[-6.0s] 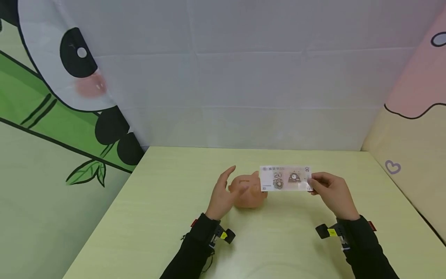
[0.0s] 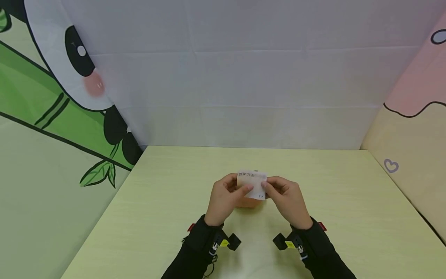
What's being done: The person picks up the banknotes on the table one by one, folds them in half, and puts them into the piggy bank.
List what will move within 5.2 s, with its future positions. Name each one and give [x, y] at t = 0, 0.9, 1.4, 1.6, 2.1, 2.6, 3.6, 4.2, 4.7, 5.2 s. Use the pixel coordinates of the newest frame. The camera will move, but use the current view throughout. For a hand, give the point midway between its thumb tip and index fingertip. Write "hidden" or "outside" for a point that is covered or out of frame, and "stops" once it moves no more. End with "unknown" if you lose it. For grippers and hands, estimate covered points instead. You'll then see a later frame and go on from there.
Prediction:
left hand: [244, 181] [243, 178] [235, 176] [236, 178] [239, 183] [242, 184] [245, 187] [252, 183] [255, 181] [249, 191]

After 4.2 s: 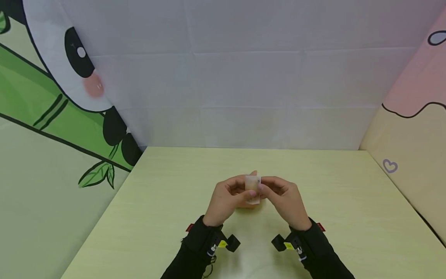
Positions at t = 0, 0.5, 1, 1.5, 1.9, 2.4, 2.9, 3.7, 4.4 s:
left hand: [249, 186] [253, 184] [246, 195] [245, 196] [246, 196] [245, 194] [243, 193] [248, 187] [248, 192]

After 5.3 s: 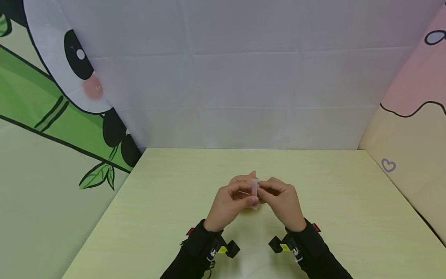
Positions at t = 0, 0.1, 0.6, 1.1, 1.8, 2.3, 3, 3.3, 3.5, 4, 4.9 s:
paper banknote: [254, 193] [254, 193] [254, 192] [254, 193] [255, 195] [258, 193] [258, 192] [257, 191] [257, 189] [257, 187] [252, 175]
left hand: [251, 195] [251, 195] [250, 194] [250, 195] [251, 195] [251, 197] [252, 199] [251, 198] [249, 197] [244, 187] [230, 184]
right hand: [249, 187] [248, 187] [250, 186] [247, 188] [248, 190] [252, 187] [252, 188] [251, 187] [250, 188] [251, 186] [245, 176]

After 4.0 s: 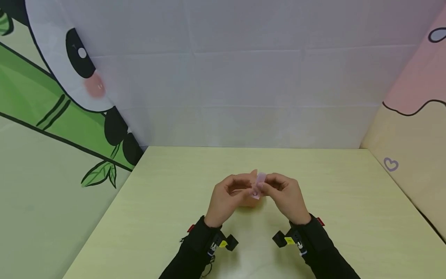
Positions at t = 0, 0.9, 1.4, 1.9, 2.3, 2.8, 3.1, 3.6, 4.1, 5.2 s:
paper banknote: [259, 185] [254, 174] [245, 171] [243, 172] [243, 173] [241, 173] [241, 174] [241, 175] [241, 176] [242, 179]
left hand: [245, 185] [232, 182] stops
right hand: [252, 184] [247, 174] [239, 170] [236, 171] [236, 172] [234, 174] [234, 175] [234, 175] [234, 172] [236, 178]

